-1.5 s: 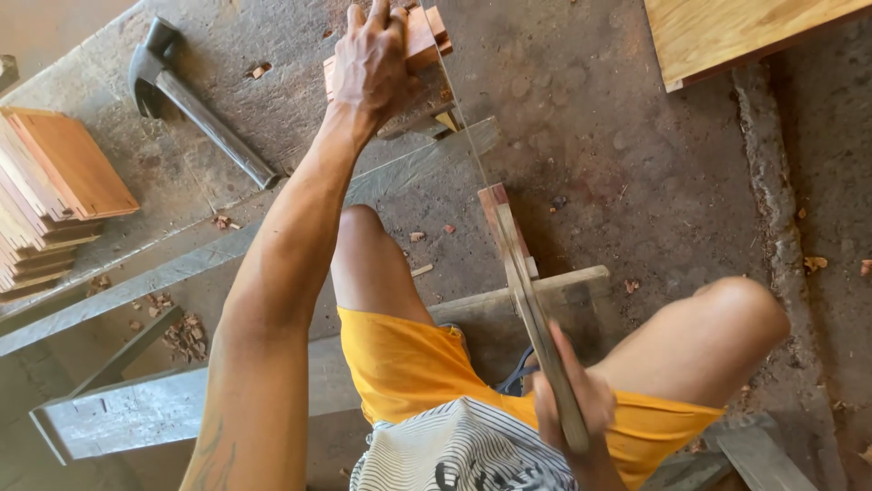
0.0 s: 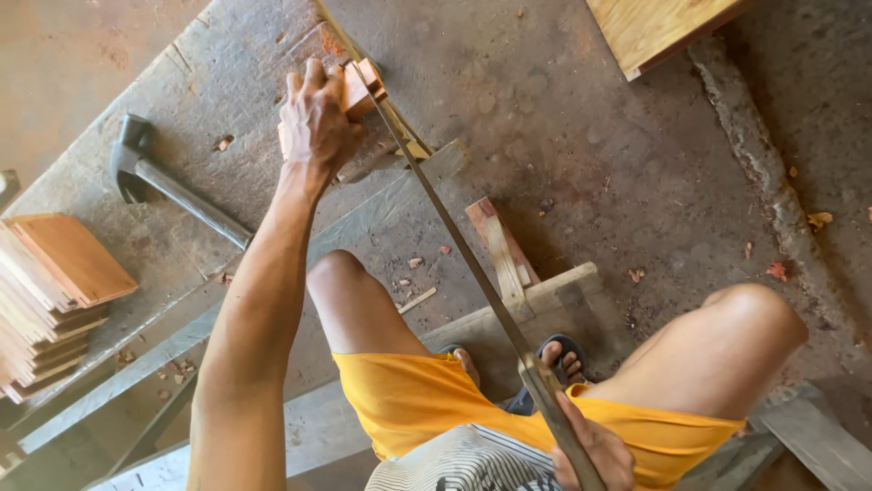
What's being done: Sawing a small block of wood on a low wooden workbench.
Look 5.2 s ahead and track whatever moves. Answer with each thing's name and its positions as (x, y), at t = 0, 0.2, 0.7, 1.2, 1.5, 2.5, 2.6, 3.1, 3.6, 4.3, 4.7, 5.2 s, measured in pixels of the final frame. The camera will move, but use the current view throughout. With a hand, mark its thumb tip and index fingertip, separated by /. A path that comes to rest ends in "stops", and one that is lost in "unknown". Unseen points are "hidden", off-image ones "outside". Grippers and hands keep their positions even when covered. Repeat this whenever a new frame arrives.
hand saw with wooden handle: (476, 270) (419, 181) (463, 246) (555, 266) (607, 167) (462, 222) (475, 248) (410, 138) (478, 162) (571, 196) (551, 207) (430, 168)
small reddish wooden block: (346, 98) (345, 93) (349, 98) (346, 97) (340, 87) (350, 86) (351, 89) (349, 81) (357, 80) (340, 88) (329, 79) (334, 87)
left hand: (350, 128)/(335, 80) (347, 132)/(331, 76) (354, 132)/(340, 85) (353, 126)/(338, 76) (383, 110)/(308, 36) (377, 113)/(326, 49) (379, 115)/(328, 51) (381, 114)/(330, 49) (390, 109)/(333, 43) (338, 64)/(326, 39) (346, 51)/(317, 17) (347, 41)/(342, 26)
right hand: (563, 438)/(571, 398) (476, 301)/(488, 257) (525, 370)/(534, 332) (606, 392)/(621, 329) (636, 290)/(659, 240) (525, 350)/(530, 315) (534, 377)/(538, 347) (465, 239)/(471, 197) unknown

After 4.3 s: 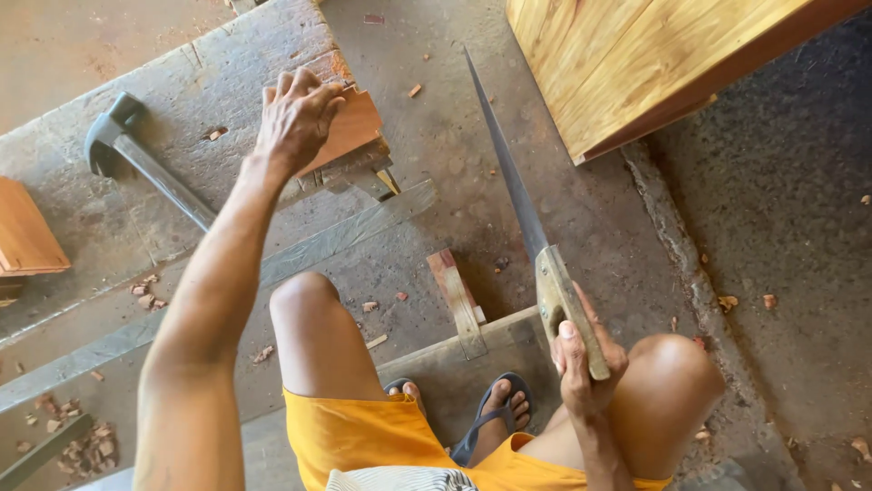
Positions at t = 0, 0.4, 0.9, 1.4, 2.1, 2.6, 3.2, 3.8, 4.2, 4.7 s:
hand saw with wooden handle: (531, 232) (515, 239) (421, 180) (529, 153) (581, 151) (579, 143) (579, 144) (580, 144) (582, 145) (573, 143)
small reddish wooden block: (341, 128) (332, 121) (335, 128) (334, 107) (347, 150) (338, 145) (339, 137) (339, 135) (320, 143) (390, 254)
left hand: (345, 107)/(337, 89) (352, 101)/(332, 73) (355, 92)/(352, 84) (367, 132)/(321, 80) (362, 161)/(332, 148) (355, 155)/(324, 141) (357, 143)/(327, 135) (358, 145)/(323, 137) (344, 149)/(297, 119) (350, 199)/(353, 191)
right hand: (572, 329)/(573, 293) (554, 331)/(558, 294) (464, 279)/(475, 237) (570, 233)/(571, 198) (621, 208)/(617, 182) (622, 202)/(616, 178) (619, 201)/(614, 175) (622, 203)/(616, 180) (622, 203)/(617, 181) (606, 181)/(604, 165)

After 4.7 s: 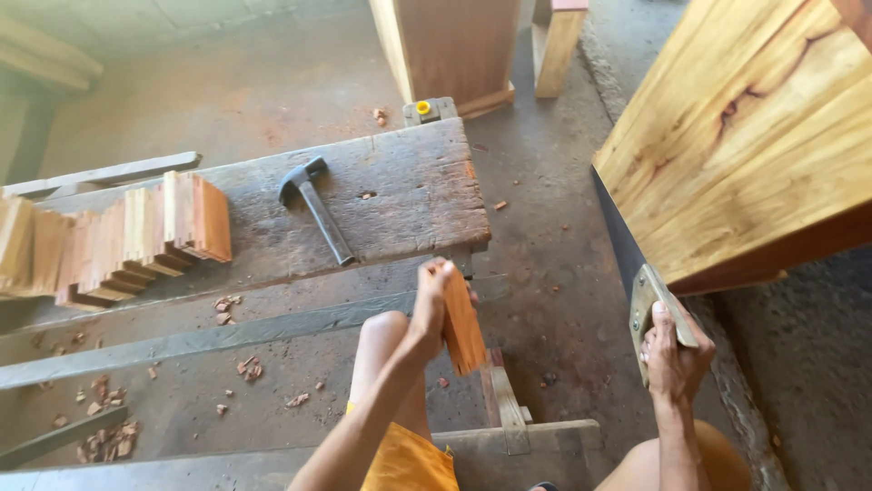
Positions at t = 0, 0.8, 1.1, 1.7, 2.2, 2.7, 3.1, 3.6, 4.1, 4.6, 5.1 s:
hand saw with wooden handle: (635, 270) (634, 282) (643, 280) (640, 282) (637, 284) (636, 287) (631, 290) (637, 293) stops
small reddish wooden block: (461, 321) (435, 255) (445, 277) (522, 320) (526, 330) (524, 321) (467, 239) (449, 221) (459, 216) (460, 223) (460, 224)
left hand: (447, 265)/(445, 262) (383, 207)/(414, 205) (384, 219)/(426, 206) (506, 275)/(505, 268) (505, 274)/(506, 268) (500, 276)/(498, 272) (413, 215)/(419, 219) (421, 220)/(403, 212) (460, 240)/(455, 201) (453, 215)/(454, 199) (453, 212)/(456, 201)
right hand: (661, 305)/(658, 294) (661, 311)/(659, 296) (668, 309)/(663, 297) (667, 312)/(661, 302) (666, 317)/(665, 302) (663, 317)/(663, 303) (660, 319)/(660, 304) (661, 323)/(662, 307) (667, 329)/(670, 312) (672, 332)/(674, 316) (673, 340)/(677, 323)

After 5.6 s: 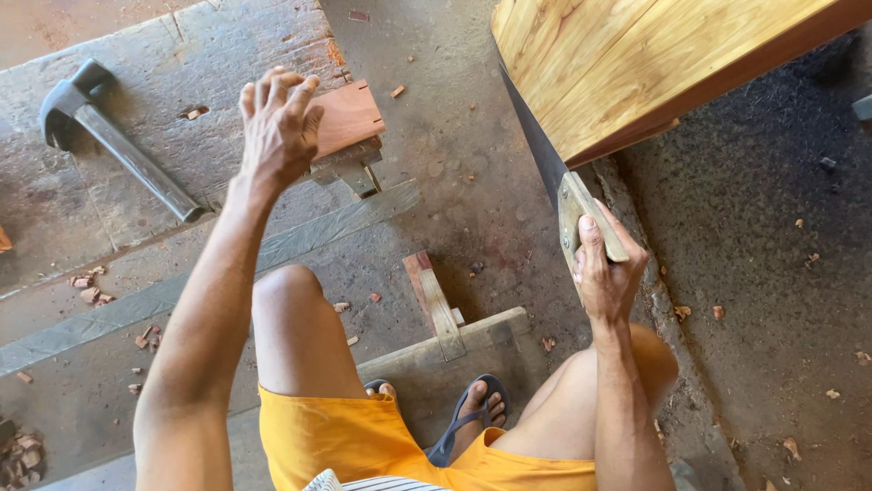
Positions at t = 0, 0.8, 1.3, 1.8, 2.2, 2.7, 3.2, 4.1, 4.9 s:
hand saw with wooden handle: (556, 177) (556, 180) (552, 185) (522, 189) (423, 189) (408, 183) (414, 184) (402, 168) (401, 171)
small reddish wooden block: (335, 119) (341, 125) (334, 144) (339, 118) (337, 120) (329, 127) (329, 129) (327, 133) (327, 136)
left hand: (325, 113)/(319, 87) (356, 156)/(333, 98) (376, 160)/(340, 120) (354, 92)/(336, 76) (354, 88)/(343, 87) (346, 86)/(334, 87) (349, 90)/(344, 97) stops
right hand: (588, 224)/(591, 201) (588, 226)/(592, 204) (583, 231)/(585, 209) (544, 303)/(556, 257) (456, 280)/(474, 233) (444, 272)/(451, 233) (446, 271)/(459, 230) (432, 241)/(440, 205) (433, 243)/(440, 206)

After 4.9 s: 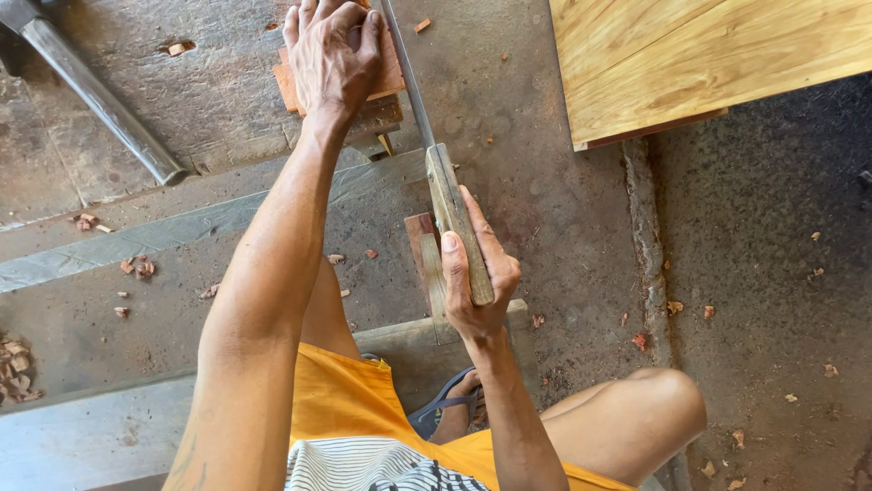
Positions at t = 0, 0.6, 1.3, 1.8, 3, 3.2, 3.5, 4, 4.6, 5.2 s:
hand saw with wooden handle: (429, 143) (425, 148) (437, 199) (432, 184) (445, 205) (442, 211) (445, 237) (431, 186) (425, 155) (426, 158)
left hand: (376, 17)/(367, 24) (376, 16)/(369, 23) (377, 21)/(366, 24) (376, 25)/(368, 28) (369, 17)/(357, 25) (363, 9)/(354, 28) (347, 5)/(340, 27) stops
right hand: (456, 237)/(470, 192) (451, 242)/(465, 196) (476, 323)/(487, 277) (470, 314)/(480, 269) (483, 335)/(499, 283) (478, 340)/(492, 290) (491, 378)/(502, 330) (464, 312)/(480, 263) (448, 262)/(462, 216) (452, 272)/(468, 226)

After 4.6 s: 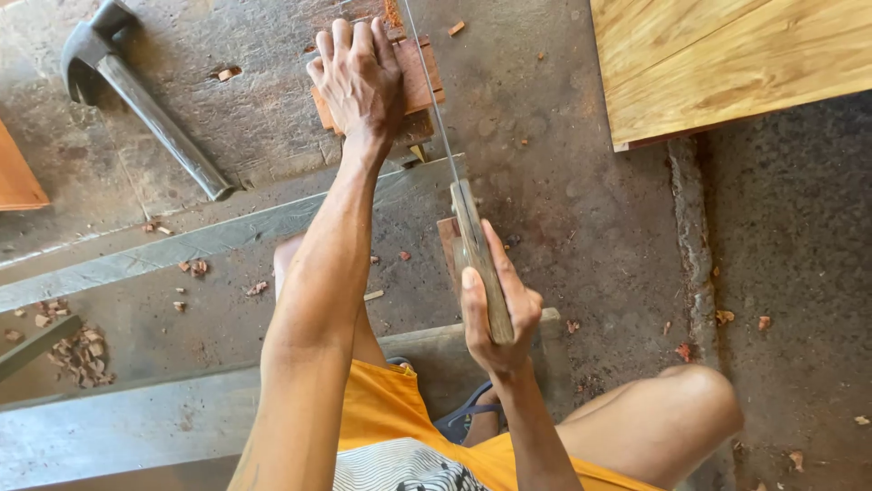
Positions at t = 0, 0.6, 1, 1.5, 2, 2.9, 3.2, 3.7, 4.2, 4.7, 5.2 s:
hand saw with wooden handle: (454, 170) (456, 174) (479, 269) (463, 193) (444, 140) (478, 259) (445, 144) (473, 242) (485, 277) (475, 254) (457, 190)
right hand: (477, 279)/(492, 232) (480, 289)/(498, 242) (525, 430)/(538, 384) (484, 306)/(500, 261) (469, 245)/(485, 201) (516, 407)/(526, 364) (470, 248)/(481, 204) (513, 387)/(526, 344) (522, 422)/(536, 380) (507, 391)/(524, 348) (477, 291)/(491, 246)

